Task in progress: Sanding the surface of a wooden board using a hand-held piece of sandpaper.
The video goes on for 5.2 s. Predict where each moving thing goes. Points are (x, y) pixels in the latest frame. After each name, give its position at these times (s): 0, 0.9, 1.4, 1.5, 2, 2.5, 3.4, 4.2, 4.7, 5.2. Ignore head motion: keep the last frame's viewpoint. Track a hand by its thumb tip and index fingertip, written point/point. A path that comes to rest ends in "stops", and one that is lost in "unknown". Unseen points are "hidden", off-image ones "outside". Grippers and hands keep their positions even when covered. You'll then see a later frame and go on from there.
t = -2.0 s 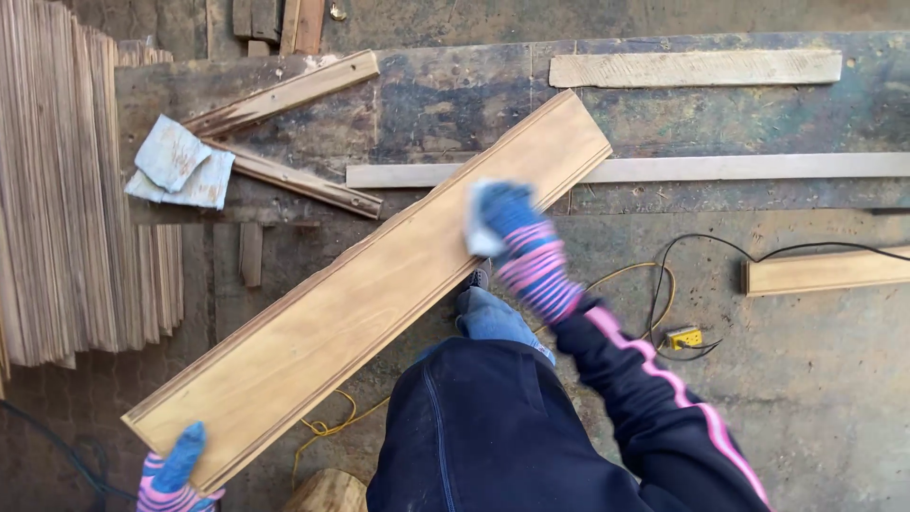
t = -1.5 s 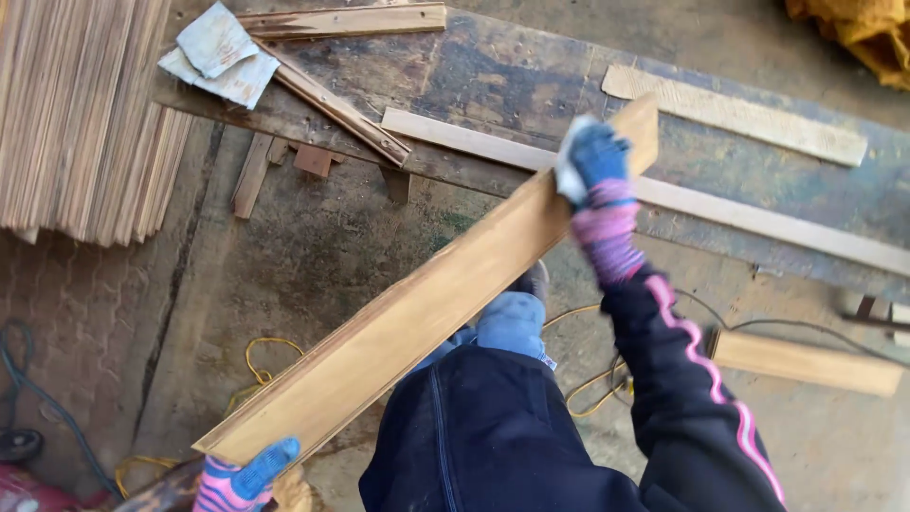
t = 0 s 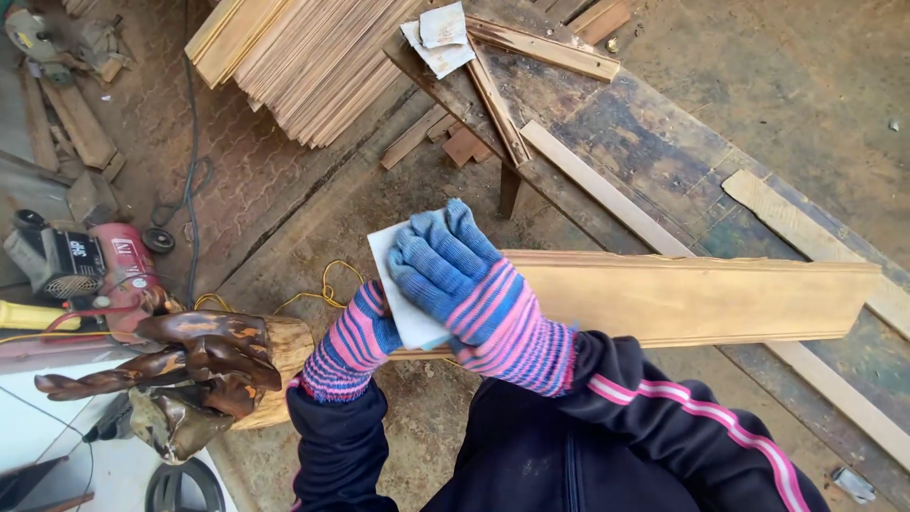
long wooden board with grooved edges: (626, 300) (553, 292) (580, 300) (636, 305) (657, 286) (650, 278) (564, 282) (649, 229) (626, 238) (653, 210)
folded piece of pale blue sandpaper: (405, 284) (621, 283) (784, 278) (721, 280) (431, 271) (426, 274) (775, 273) (487, 276) (436, 271) (467, 268)
left hand: (428, 323)/(433, 283) (402, 307)/(408, 275) (432, 309)/(434, 272) (450, 320)/(446, 284) (487, 310)/(476, 245) (470, 309)/(468, 249) (394, 277)/(399, 225) (463, 214)/(475, 173) (425, 200)/(445, 160) (439, 181)/(463, 139)
right hand: (437, 305)/(410, 266) (626, 309)/(652, 261) (765, 296)/(789, 262) (705, 301)/(723, 256) (449, 308)/(427, 247) (459, 304)/(434, 256) (757, 294)/(773, 263) (507, 289)/(483, 264) (452, 296)/(427, 261) (484, 298)/(465, 268)

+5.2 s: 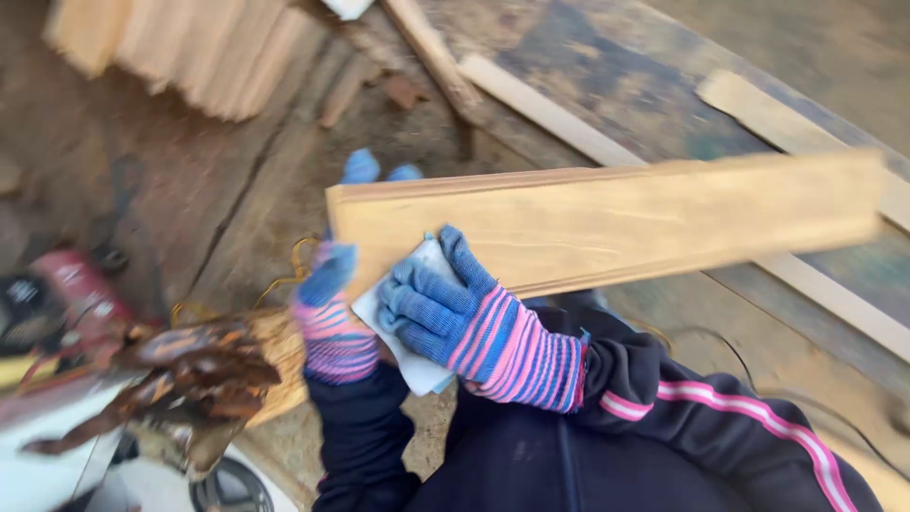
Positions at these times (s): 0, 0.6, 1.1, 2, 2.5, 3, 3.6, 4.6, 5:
long wooden board with grooved edges: (604, 228) (532, 232) (626, 216) (676, 203) (673, 210) (661, 208) (674, 195) (619, 232) (598, 239)
folded piece of pale blue sandpaper: (405, 316) (615, 261) (792, 235) (717, 211) (746, 215) (704, 209) (623, 231) (653, 233) (702, 225)
left hand: (329, 259)/(364, 163) (353, 240)/(349, 217) (437, 223)/(406, 204) (634, 198)/(633, 155) (629, 187)/(627, 146) (630, 185)/(627, 144) (627, 180)/(622, 140) (429, 260)/(426, 260) (418, 251)/(413, 253)
right hand: (432, 344)/(402, 319) (625, 294)/(620, 257) (776, 265)/(785, 238) (703, 243)/(718, 209) (740, 242)/(756, 209) (703, 248)/(725, 194) (644, 246)/(642, 210) (667, 254)/(652, 218) (701, 249)/(681, 227)

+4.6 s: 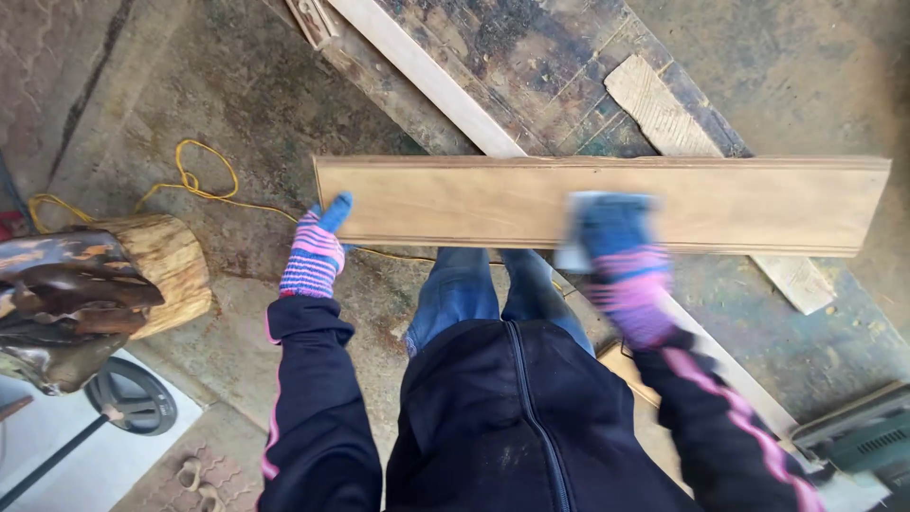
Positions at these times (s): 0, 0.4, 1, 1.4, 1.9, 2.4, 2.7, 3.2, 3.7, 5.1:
long wooden board with grooved edges: (562, 203) (536, 209) (535, 211) (563, 200) (570, 211) (530, 211) (562, 223) (592, 221) (551, 212) (545, 210)
folded piece of pale blue sandpaper: (583, 230) (638, 231) (694, 227) (515, 193) (537, 194) (580, 201) (814, 220) (365, 199) (564, 227) (659, 222)
left hand: (337, 211)/(341, 204) (325, 199)/(326, 194) (322, 197)/(322, 192) (328, 190)/(322, 180) (330, 193)/(325, 183) (338, 195)/(332, 187) (352, 201)/(351, 195) (360, 224)/(360, 198) (338, 191)/(347, 188) (334, 182)/(339, 177)
right hand: (592, 256)/(586, 214) (630, 256)/(615, 228) (668, 251)/(678, 218) (526, 225)/(526, 175) (551, 229)/(565, 173) (597, 243)/(613, 179) (769, 241)/(798, 202) (394, 230)/(370, 194) (573, 261)/(582, 209) (622, 255)/(637, 208)

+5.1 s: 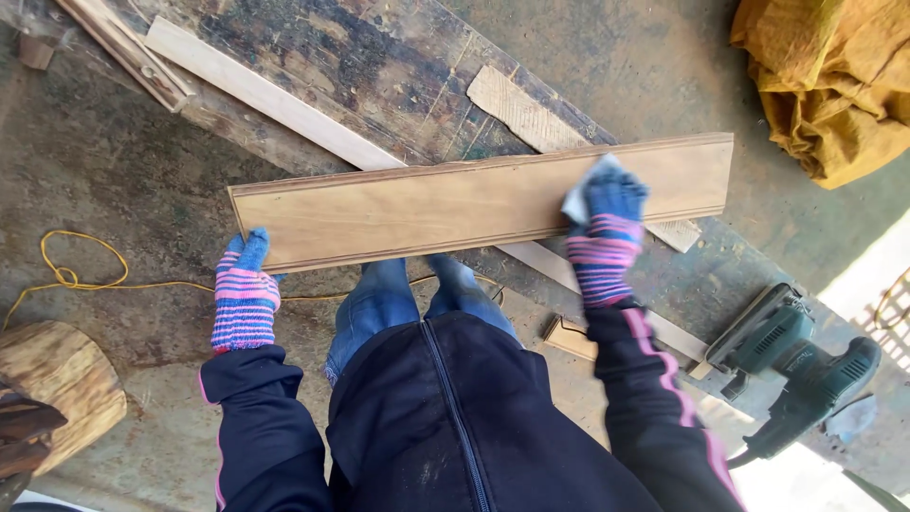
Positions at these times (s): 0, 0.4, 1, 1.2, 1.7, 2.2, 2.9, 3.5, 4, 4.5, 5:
long wooden board with grooved edges: (481, 203) (487, 197) (500, 191) (517, 178) (518, 178) (513, 183) (516, 176) (512, 177) (532, 178) (529, 195) (514, 194)
folded piece of pale blue sandpaper: (587, 191) (577, 195) (600, 175) (463, 201) (468, 213) (547, 211) (743, 165) (738, 125) (745, 136) (614, 197) (364, 214)
left hand: (258, 233)/(261, 226) (336, 208)/(264, 159) (437, 181)/(419, 123) (436, 180)/(418, 122) (438, 174)/(421, 117) (440, 172)/(425, 113) (447, 165)/(434, 107) (451, 164)/(440, 106) (448, 169)/(434, 113) (294, 225)/(224, 208) (303, 239)/(310, 230)
right hand: (563, 228)/(565, 182) (572, 219)/(576, 184) (574, 203)/(593, 160) (485, 237)/(484, 176) (478, 252)/(475, 201) (560, 250)/(555, 201) (715, 194)/(727, 165) (715, 154)/(727, 124) (711, 170)/(720, 145) (593, 227)/(593, 193) (396, 234)/(362, 205)

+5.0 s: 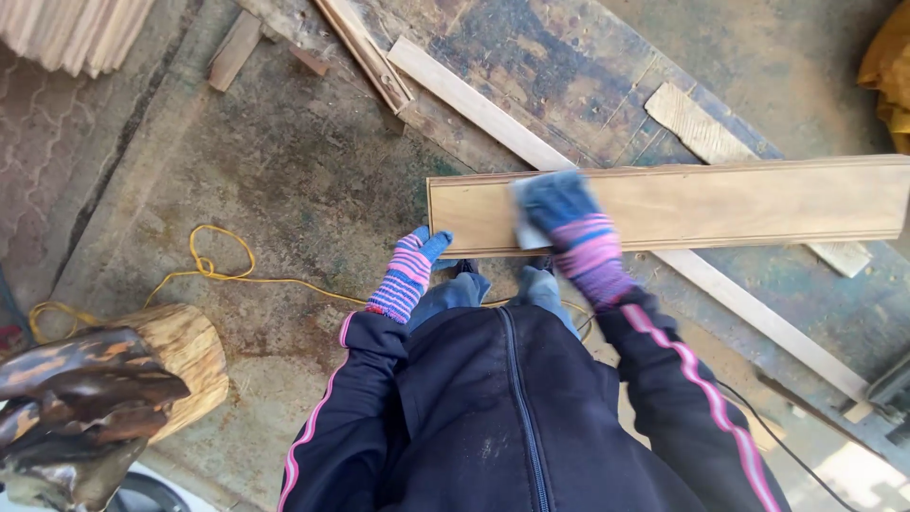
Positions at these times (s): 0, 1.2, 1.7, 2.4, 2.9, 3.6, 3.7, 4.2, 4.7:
long wooden board with grooved edges: (661, 208) (635, 180) (639, 176) (646, 184) (643, 188) (639, 189) (671, 184) (693, 190) (689, 198)
folded piece of pale blue sandpaper: (530, 210) (511, 212) (473, 209) (515, 211) (533, 178) (659, 192) (578, 206) (642, 211) (714, 204)
left hand: (448, 237)/(449, 231) (442, 245)/(439, 221) (440, 240)/(438, 217) (441, 243)/(440, 218) (436, 241)/(434, 220) (458, 242)/(416, 171) (494, 236)/(473, 161) (574, 248)/(576, 165) (583, 241)/(589, 159)
right hand: (556, 232)/(531, 202) (532, 237)/(511, 214) (498, 235)/(471, 207) (505, 232)/(491, 212) (525, 209)/(508, 178) (648, 224)/(656, 187) (587, 241)/(591, 194) (641, 251)/(662, 200) (703, 232)/(713, 203)

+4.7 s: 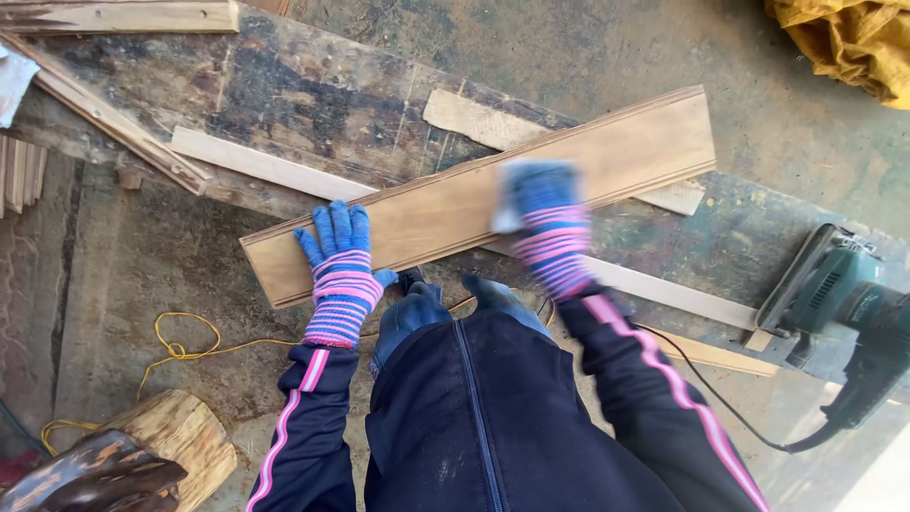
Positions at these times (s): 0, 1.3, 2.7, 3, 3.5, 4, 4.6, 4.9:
long wooden board with grooved edges: (481, 201) (476, 189) (487, 189) (473, 185) (457, 178) (457, 177) (454, 178) (445, 182)
folded piece of pale blue sandpaper: (515, 195) (520, 202) (460, 204) (623, 120) (535, 147) (551, 125) (583, 105) (465, 164)
left hand: (393, 277)/(354, 205) (405, 272)/(365, 203) (398, 265)/(366, 194) (426, 229)/(390, 170) (446, 179)/(408, 133) (443, 178)/(407, 135) (442, 177)/(405, 135) (434, 183)/(401, 138)
right hand: (515, 225)/(515, 194) (544, 237)/(525, 204) (494, 234)/(469, 194) (617, 157)/(614, 118) (547, 164)/(528, 137) (551, 148)/(533, 125) (576, 139)/(565, 108) (490, 202)/(472, 147)

